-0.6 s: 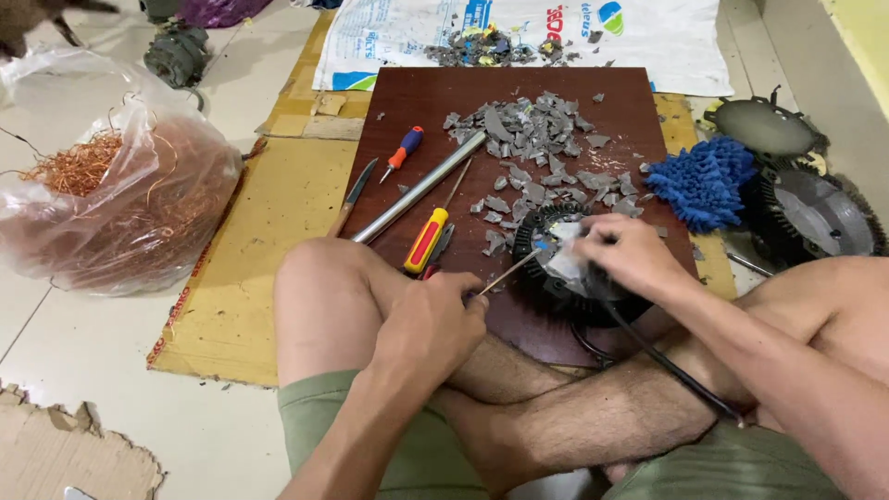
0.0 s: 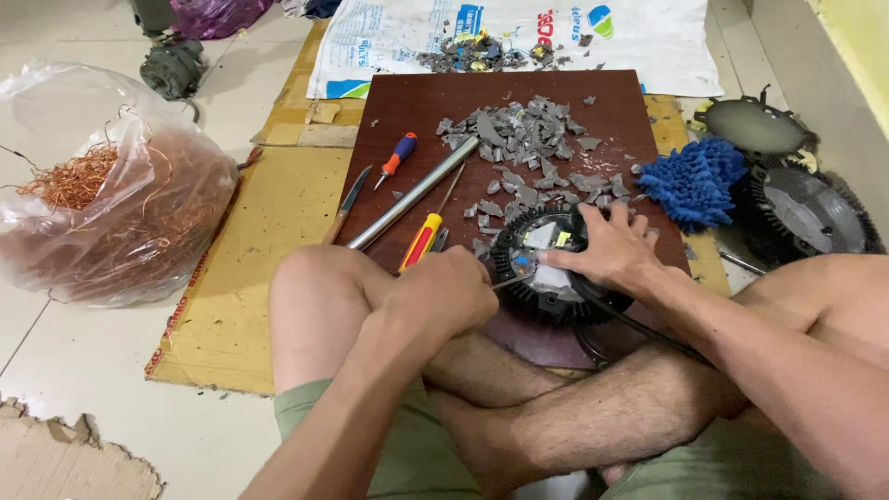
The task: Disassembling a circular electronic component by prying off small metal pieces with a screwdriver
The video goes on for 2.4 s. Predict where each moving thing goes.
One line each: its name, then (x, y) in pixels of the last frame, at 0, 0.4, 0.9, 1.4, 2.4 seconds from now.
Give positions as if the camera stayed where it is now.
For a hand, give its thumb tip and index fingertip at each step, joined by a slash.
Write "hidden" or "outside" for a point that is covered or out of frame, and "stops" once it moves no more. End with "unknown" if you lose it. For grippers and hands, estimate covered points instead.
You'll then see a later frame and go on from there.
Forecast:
round black finned electronic component with cable: (560, 264) (562, 263) (552, 258) (559, 248) (568, 242)
long screwdriver with dark blue handle: (496, 286) (501, 295) (508, 307) (514, 318) (499, 303)
left hand: (478, 286)/(484, 295) (513, 253)/(503, 267) (514, 296)/(507, 299) (514, 336)/(519, 317) (492, 283)/(515, 302)
right hand: (537, 255)/(584, 206) (540, 263)/(576, 208) (534, 256)/(560, 209) (539, 245)/(567, 206) (553, 227)/(584, 214)

